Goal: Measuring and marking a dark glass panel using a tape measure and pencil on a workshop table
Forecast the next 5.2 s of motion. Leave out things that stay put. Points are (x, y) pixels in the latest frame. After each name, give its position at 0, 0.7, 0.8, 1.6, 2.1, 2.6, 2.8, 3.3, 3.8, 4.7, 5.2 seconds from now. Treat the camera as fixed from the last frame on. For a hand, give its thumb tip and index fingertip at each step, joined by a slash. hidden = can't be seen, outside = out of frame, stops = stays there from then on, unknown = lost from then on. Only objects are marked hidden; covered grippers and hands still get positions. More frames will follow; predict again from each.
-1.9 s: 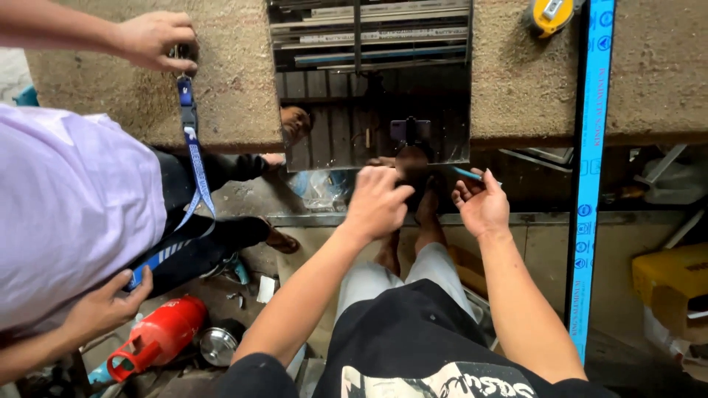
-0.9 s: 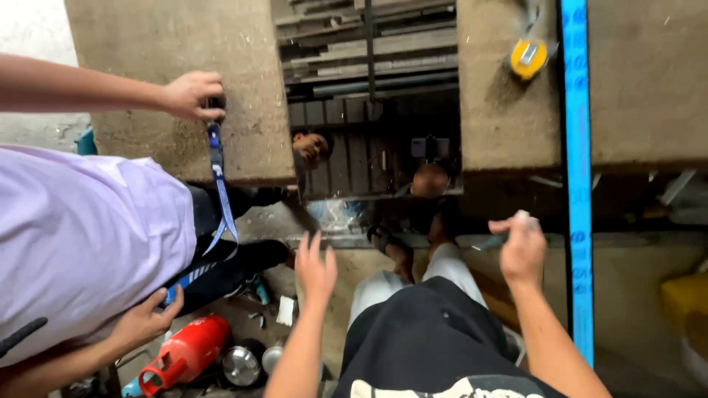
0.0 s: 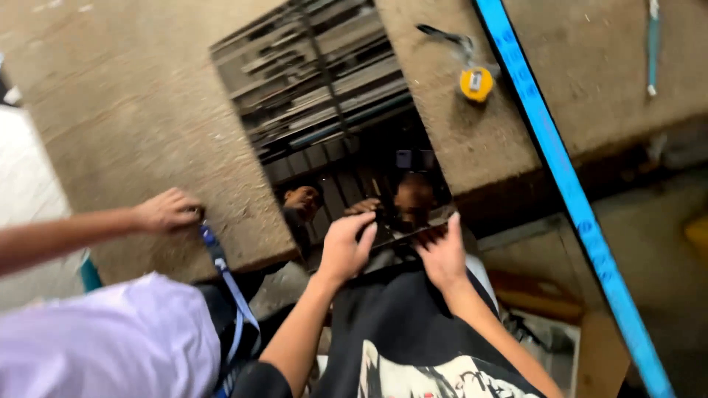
large dark glass panel: (334, 127) (334, 129) (333, 129) (328, 119) (311, 146) stops
narrow dark glass strip: hidden hidden hidden hidden (398, 118) (322, 97) (193, 112) (157, 171) (165, 167) (162, 177) (162, 177)
left hand: (376, 226)/(376, 215) (412, 237)/(430, 228) (413, 234)/(433, 230) (413, 230)/(443, 224) (395, 151)/(394, 148) (323, 146)/(321, 135) (217, 168)/(218, 161) (175, 200)/(173, 193) (165, 203)/(155, 211) (295, 267)/(301, 266) (337, 274)/(350, 271)
right hand: (458, 208)/(435, 211) (448, 220)/(428, 217) (449, 215)/(429, 211) (451, 213)/(434, 203) (460, 215)/(455, 219) (394, 242)/(389, 234) (438, 252)/(452, 232) (417, 238)/(423, 233) (416, 232)/(426, 231) (462, 226)/(471, 222) (658, 93)/(690, 71)

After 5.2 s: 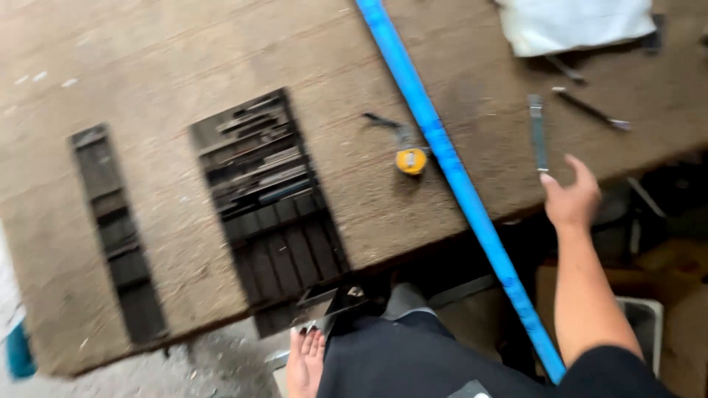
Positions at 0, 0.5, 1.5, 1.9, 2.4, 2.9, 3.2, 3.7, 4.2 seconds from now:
yellow tape measure: (410, 160) (410, 160) (413, 160) (377, 231) (307, 297) (260, 279) (272, 286) (201, 267) (207, 173)
teal pencil-shaped glass cutter: (539, 135) (539, 135) (415, 136) (376, 212) (306, 273) (278, 267) (289, 255) (336, 214) (385, 243)
left hand: (293, 331)/(306, 329) (302, 314)/(311, 316) (335, 388)/(319, 391) (345, 292)/(343, 289) (321, 304)/(309, 274) (247, 275)/(259, 245) (266, 281)/(249, 244) (229, 249)/(232, 248) (213, 153)/(212, 155)
right hand: (547, 174)/(566, 159) (551, 130)/(562, 123) (409, 168)/(421, 134) (365, 258)/(368, 226) (299, 298)/(308, 281) (268, 272)/(279, 256) (275, 273)/(287, 260) (316, 208)/(328, 207) (389, 244)/(385, 223)

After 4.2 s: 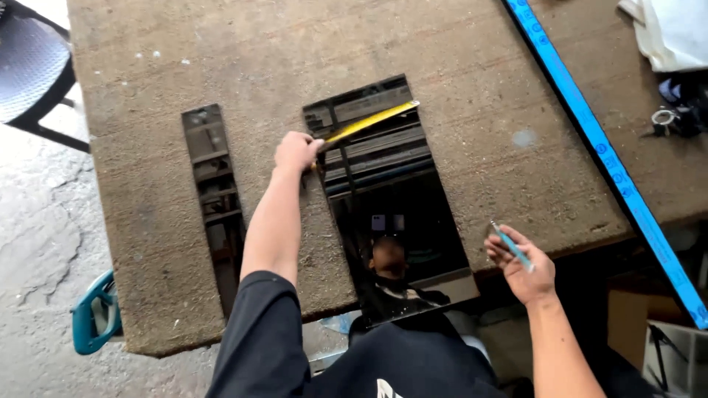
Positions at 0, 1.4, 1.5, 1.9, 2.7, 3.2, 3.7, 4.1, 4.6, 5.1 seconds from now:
teal pencil-shaped glass cutter: (511, 245) (502, 278) (498, 280) (504, 278) (433, 127) (409, 112) (409, 113) (407, 114) (407, 118) (403, 118)
right hand: (511, 248)/(502, 226) (484, 254)/(484, 243) (485, 257)/(484, 242) (488, 256)/(487, 243) (404, 119)/(401, 114) (382, 111)/(379, 107) stops

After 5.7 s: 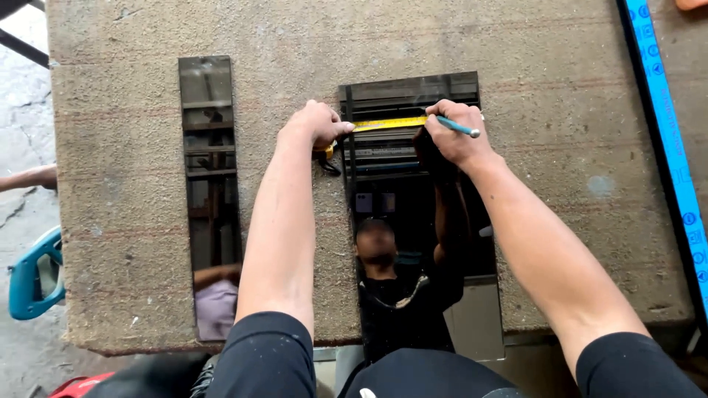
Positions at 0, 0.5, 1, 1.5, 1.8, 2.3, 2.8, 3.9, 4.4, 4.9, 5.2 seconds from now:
yellow tape measure: (325, 149) (325, 149) (322, 150) (322, 153) (333, 267) (335, 350) (343, 337) (343, 342) stops
teal pencil-shaped glass cutter: (454, 125) (549, 215) (546, 256) (547, 257) (571, 264) (569, 376) (540, 384) (490, 350) stops
left hand: (351, 127)/(342, 135) (352, 130)/(342, 139) (350, 130)/(341, 139) (351, 131)/(342, 141) (373, 244)/(355, 254) (369, 329)/(352, 336) (367, 318)/(357, 318) stops
right hand: (434, 118)/(427, 114) (527, 173)/(527, 164) (541, 222)/(552, 209) (543, 223)/(552, 210) (557, 231)/(557, 219) (547, 340)/(546, 327) (511, 351)/(508, 336) (457, 329)/(451, 315) stops

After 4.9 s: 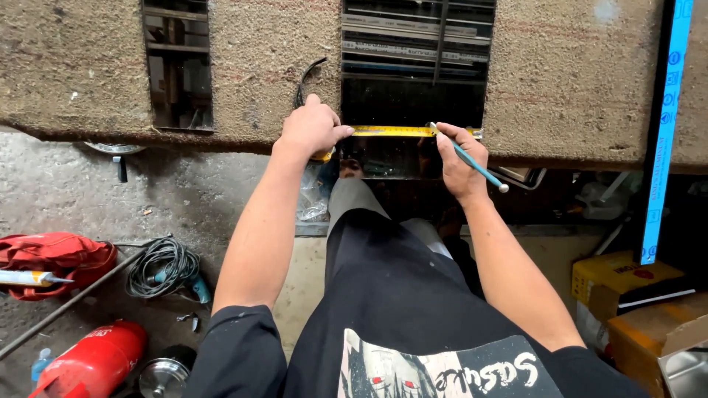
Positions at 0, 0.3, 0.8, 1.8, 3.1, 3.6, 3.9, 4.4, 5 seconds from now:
teal pencil-shaped glass cutter: (470, 158) (472, 158) (470, 158) (456, 160) (493, 178) (486, 168) (471, 162) stops
right hand: (440, 136)/(438, 125) (441, 136)/(438, 125) (439, 135)/(435, 123) (435, 133)/(431, 124) (471, 147)/(472, 136) (458, 140)/(459, 131) (443, 140)/(442, 130) stops

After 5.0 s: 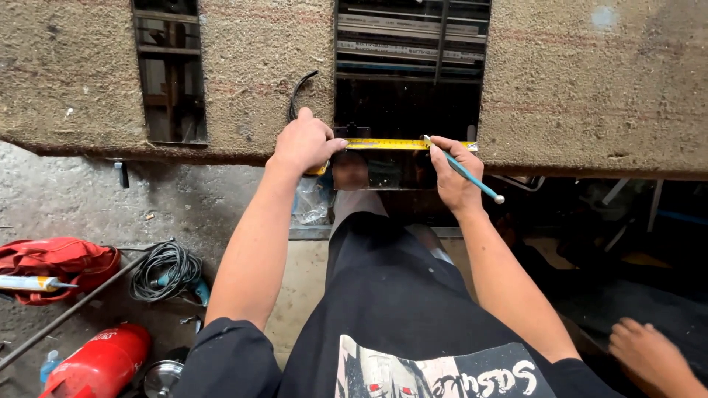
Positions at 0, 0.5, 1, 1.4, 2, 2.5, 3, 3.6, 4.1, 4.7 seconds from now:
yellow tape measure: (316, 167) (318, 166) (317, 166) (306, 164) (316, 181) (418, 181) (556, 153) (557, 179) (597, 195) (686, 75)
teal pencil-shaped glass cutter: (465, 170) (465, 170) (453, 175) (427, 167) (516, 215) (563, 152) (616, 76) (614, 74) (614, 74) hidden
left hand: (343, 142)/(334, 147) (344, 142)/(334, 147) (346, 141)/(335, 146) (342, 143)/(326, 149) (358, 162)/(345, 168) (456, 147)/(444, 163) (576, 123)/(556, 120) (566, 150)/(543, 162) (639, 204)/(583, 182) (689, 97)/(699, 47)
right hand: (434, 147)/(432, 137) (434, 147)/(431, 138) (430, 147)/(426, 141) (418, 146)/(421, 141) (493, 170)/(502, 148) (531, 179)/(532, 177) (591, 121)/(602, 105) (525, 236)/(527, 232) (531, 311)/(542, 299) (561, 242)/(565, 240)

